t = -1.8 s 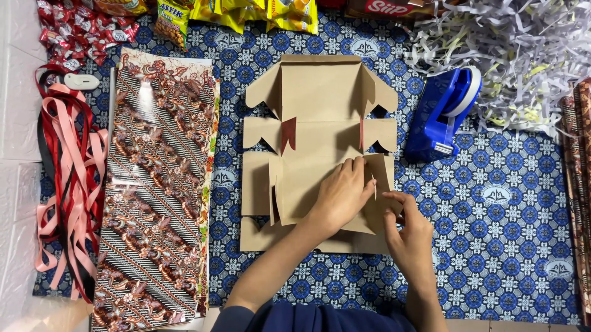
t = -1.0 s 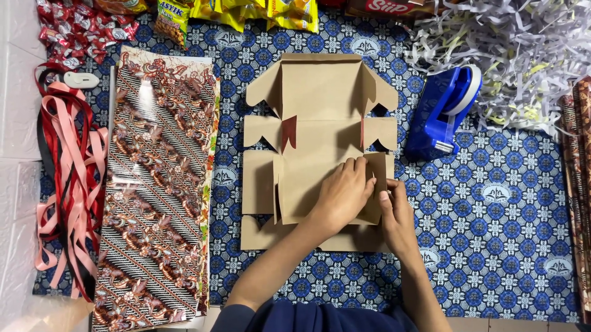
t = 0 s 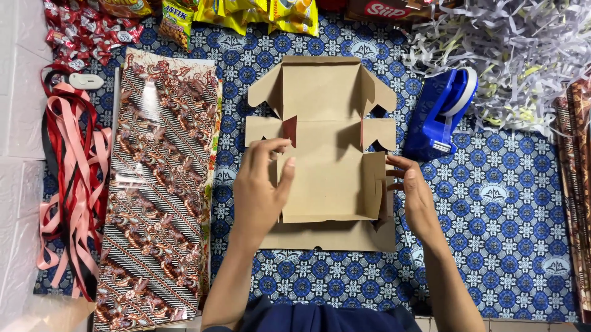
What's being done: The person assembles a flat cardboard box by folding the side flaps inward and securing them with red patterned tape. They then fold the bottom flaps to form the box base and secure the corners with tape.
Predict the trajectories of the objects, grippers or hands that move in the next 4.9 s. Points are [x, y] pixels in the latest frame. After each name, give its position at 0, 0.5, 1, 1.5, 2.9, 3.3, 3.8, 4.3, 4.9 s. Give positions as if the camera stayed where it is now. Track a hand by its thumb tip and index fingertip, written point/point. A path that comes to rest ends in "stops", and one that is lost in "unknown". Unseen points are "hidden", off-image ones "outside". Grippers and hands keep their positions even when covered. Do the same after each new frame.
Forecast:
brown cardboard box with red patterned exterior: [323, 148] [322, 146] [326, 141] [336, 121] [334, 125] [334, 130] stops
left hand: [292, 160]/[289, 146] [286, 174]/[288, 147] [285, 171]/[291, 134] [293, 137]/[289, 104] [283, 141]/[276, 111] [289, 142]/[282, 116] [291, 140]/[289, 120] [288, 140]/[289, 115] [288, 139]/[288, 114]
right hand: [412, 168]/[387, 157] [372, 153]/[361, 138] [378, 149]/[364, 132] [396, 116]/[384, 106] [387, 125]/[373, 116] [372, 131]/[375, 105] [368, 142]/[374, 108] [372, 141]/[372, 109] [376, 149]/[381, 120]

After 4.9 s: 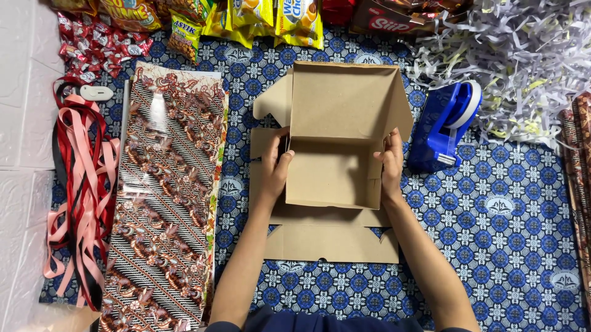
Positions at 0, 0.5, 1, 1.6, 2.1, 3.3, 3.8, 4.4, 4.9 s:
left hand: [293, 151]/[293, 127] [291, 150]/[298, 121] [292, 151]/[299, 126] [288, 149]/[296, 119] [286, 154]/[294, 117] [288, 163]/[282, 138] [288, 162]/[285, 143] [285, 163]/[282, 144] [283, 159]/[281, 145]
right hand: [380, 160]/[385, 131] [374, 153]/[379, 114] [369, 151]/[366, 127] [308, 161]/[294, 152] [306, 162]/[290, 151] [303, 152]/[299, 144] [300, 154]/[300, 147] [295, 148]/[296, 143] [294, 138]/[295, 132]

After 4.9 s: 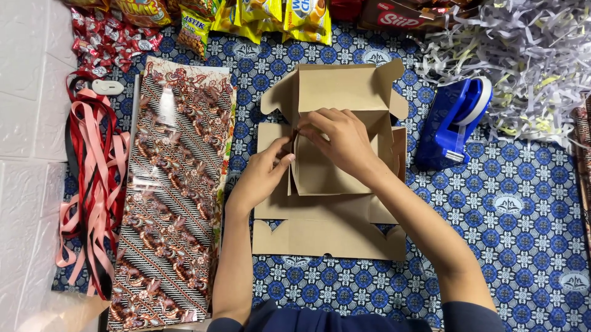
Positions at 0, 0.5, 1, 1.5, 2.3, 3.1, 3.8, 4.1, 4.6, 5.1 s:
left hand: [290, 154]/[289, 140] [297, 155]/[296, 138] [303, 162]/[297, 140] [295, 159]/[297, 138] [301, 158]/[298, 137] [301, 161]/[294, 137] [301, 152]/[298, 121] [300, 137]/[295, 116] stops
right hand: [302, 132]/[303, 127] [302, 136]/[303, 133] [300, 137]/[302, 134] [299, 138]/[298, 131] [299, 146]/[302, 142] [309, 152]/[306, 140] [380, 158]/[392, 147] [379, 157]/[389, 145] [392, 152]/[396, 139] [397, 147]/[397, 116]

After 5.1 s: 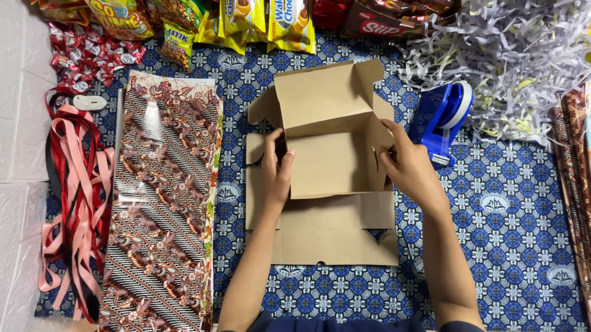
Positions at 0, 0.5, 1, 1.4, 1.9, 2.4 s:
right hand: [385, 154]/[383, 124] [382, 156]/[374, 122] [377, 148]/[372, 127] [383, 148]/[374, 129] [378, 156]/[373, 132] [379, 154]/[378, 139]

